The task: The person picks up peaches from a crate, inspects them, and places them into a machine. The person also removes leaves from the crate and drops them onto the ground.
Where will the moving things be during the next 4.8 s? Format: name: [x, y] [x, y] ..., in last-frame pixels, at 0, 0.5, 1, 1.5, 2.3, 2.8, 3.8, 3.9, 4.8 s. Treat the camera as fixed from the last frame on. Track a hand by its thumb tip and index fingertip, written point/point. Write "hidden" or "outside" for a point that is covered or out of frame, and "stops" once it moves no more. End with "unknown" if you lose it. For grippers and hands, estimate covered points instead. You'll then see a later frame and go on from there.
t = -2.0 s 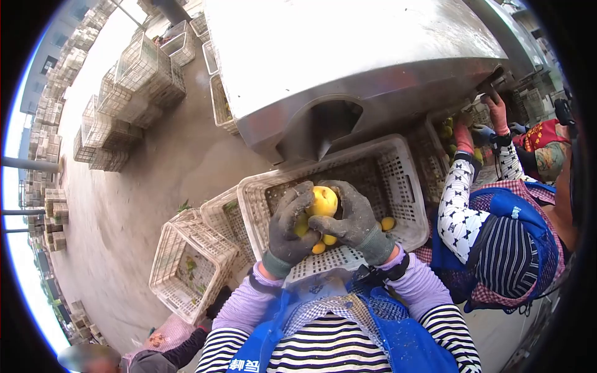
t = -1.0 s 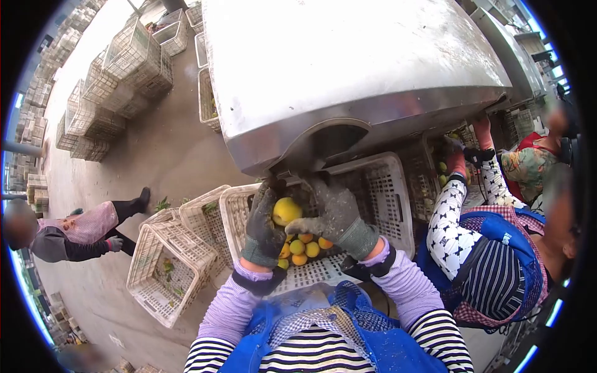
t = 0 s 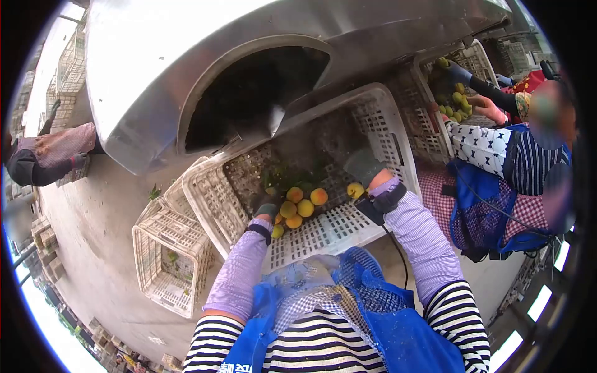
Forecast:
blushed yellow peach: [319, 197] [318, 177] [305, 237] [292, 197] hidden hidden hidden hidden hidden
yellow peach: [288, 209] [282, 222] [263, 264] [231, 259] [257, 241] [284, 243] hidden hidden hidden
yellow peach: hidden hidden [277, 276] [262, 273] [279, 265] [281, 278] [240, 223] [246, 217] [239, 127]
left hand: [278, 188]/[263, 186] [298, 191]/[287, 176] [239, 276]/[290, 215] [211, 272]/[261, 210] [246, 237]/[267, 205] [274, 252]/[275, 207] [256, 229]/[240, 193] [254, 229]/[244, 196] [221, 208]/[248, 188]
right hand: [324, 139]/[325, 127] [314, 183]/[315, 173] [311, 253]/[300, 190] [279, 203]/[299, 135] [270, 259]/[254, 188] [293, 260]/[294, 196] [235, 185]/[242, 119] [251, 236]/[244, 171] [230, 137]/[232, 109]

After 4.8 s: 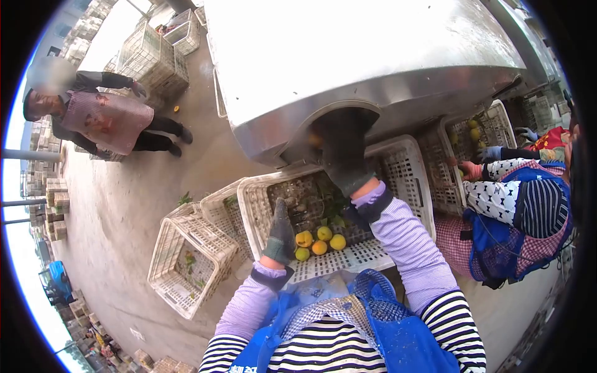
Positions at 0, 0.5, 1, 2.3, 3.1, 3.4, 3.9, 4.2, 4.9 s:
yellow peach: hidden [373, 222] [363, 211] hidden hidden hidden hidden hidden hidden
golden peach: [304, 240] [312, 234] [317, 231] [300, 209] [319, 163] hidden hidden hidden hidden
greenish yellow peach: [302, 254] [302, 254] [302, 254] [302, 254] [302, 254] [302, 254] [325, 216] [320, 198] [304, 198]
yellow peach with red spot: hidden hidden hidden hidden hidden hidden hidden [308, 197] [291, 183]
yellow peach: hidden hidden hidden hidden hidden hidden hidden [350, 166] [323, 149]
left hand: [281, 198]/[300, 192] [319, 238]/[312, 221] [319, 218]/[324, 210] [310, 218]/[301, 194] [275, 181]/[302, 177] [305, 204]/[293, 214] [324, 232]/[319, 217] [309, 202]/[315, 199] [290, 195]/[298, 173]
right hand: [307, 146]/[314, 129] [379, 218]/[381, 211] [367, 214]/[365, 201] [303, 149]/[312, 121] [314, 181]/[332, 148] [324, 136]/[334, 123] [371, 157]/[378, 146] [358, 161]/[354, 156] [318, 162]/[332, 134]

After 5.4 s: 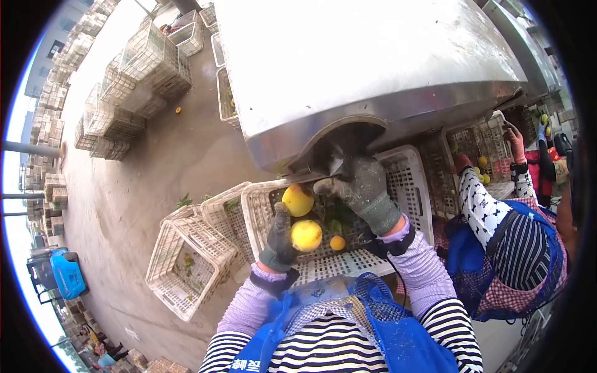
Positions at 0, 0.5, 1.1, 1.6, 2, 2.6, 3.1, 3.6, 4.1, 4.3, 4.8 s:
orange peach with leaf: [338, 243] [338, 243] [338, 243] [338, 243] [338, 243] [338, 243] [338, 243] [335, 239] [331, 231] [318, 232] [300, 232]
greenish yellow peach: [306, 235] [317, 243] [317, 238] [307, 220] [327, 201] [328, 195] [317, 158] hidden hidden hidden hidden
yellow peach with red spot: [298, 200] [324, 204] [326, 203] hidden hidden hidden hidden hidden hidden hidden hidden
blemished yellow peach: hidden [384, 212] [384, 212] [384, 212] [384, 212] [384, 212] [378, 208] [375, 206] [342, 215] [331, 210] hidden
left hand: [279, 206]/[306, 193] [301, 208]/[318, 192] [320, 216]/[312, 189] [287, 189]/[303, 183] [309, 192]/[314, 178] [324, 203]/[315, 177] [302, 206]/[301, 188] [347, 239]/[350, 226] [336, 217]/[336, 200] [325, 222]/[323, 201] [308, 219]/[299, 192]
right hand: [318, 182]/[328, 150] [333, 206]/[328, 183] [321, 224]/[333, 180] [306, 156]/[316, 134] [320, 221]/[325, 178] [326, 213]/[347, 174] [313, 166]/[326, 147] [378, 200]/[380, 193] [338, 224]/[339, 191] [328, 230]/[341, 193] [304, 164]/[317, 138]

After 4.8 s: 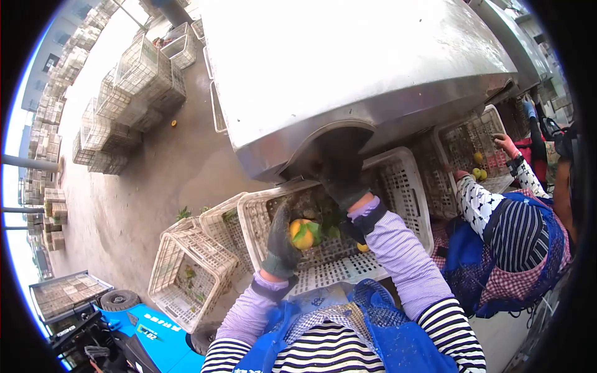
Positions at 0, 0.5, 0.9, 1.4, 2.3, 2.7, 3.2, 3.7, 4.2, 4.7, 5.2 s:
white plastic crate: [334, 220] [334, 220] [334, 220] [334, 220] [334, 220] [334, 220] [338, 225] [238, 270] [144, 310] [214, 342] [241, 359]
orange peach with leaf: [302, 233] [321, 214] [313, 156] hidden hidden hidden hidden hidden hidden hidden hidden
yellow peach: [363, 246] [362, 244] [362, 243] [361, 241] [330, 216] [325, 173] hidden hidden hidden hidden hidden
left hand: [310, 221]/[300, 195] [323, 219]/[314, 194] [298, 215]/[287, 193] [289, 217]/[290, 209] [332, 227]/[323, 199] [282, 223]/[267, 205] [276, 267]/[269, 261] [186, 321]/[173, 309] outside/[159, 372] outside outside
right hand: [304, 167]/[316, 141] [317, 231]/[329, 195] [306, 167]/[314, 145] [353, 214]/[356, 207] [335, 231]/[351, 191] [323, 181]/[337, 157] [345, 191]/[347, 183] [351, 248]/[354, 247] [337, 253]/[346, 251] [332, 258]/[340, 250] [339, 261]/[345, 260]

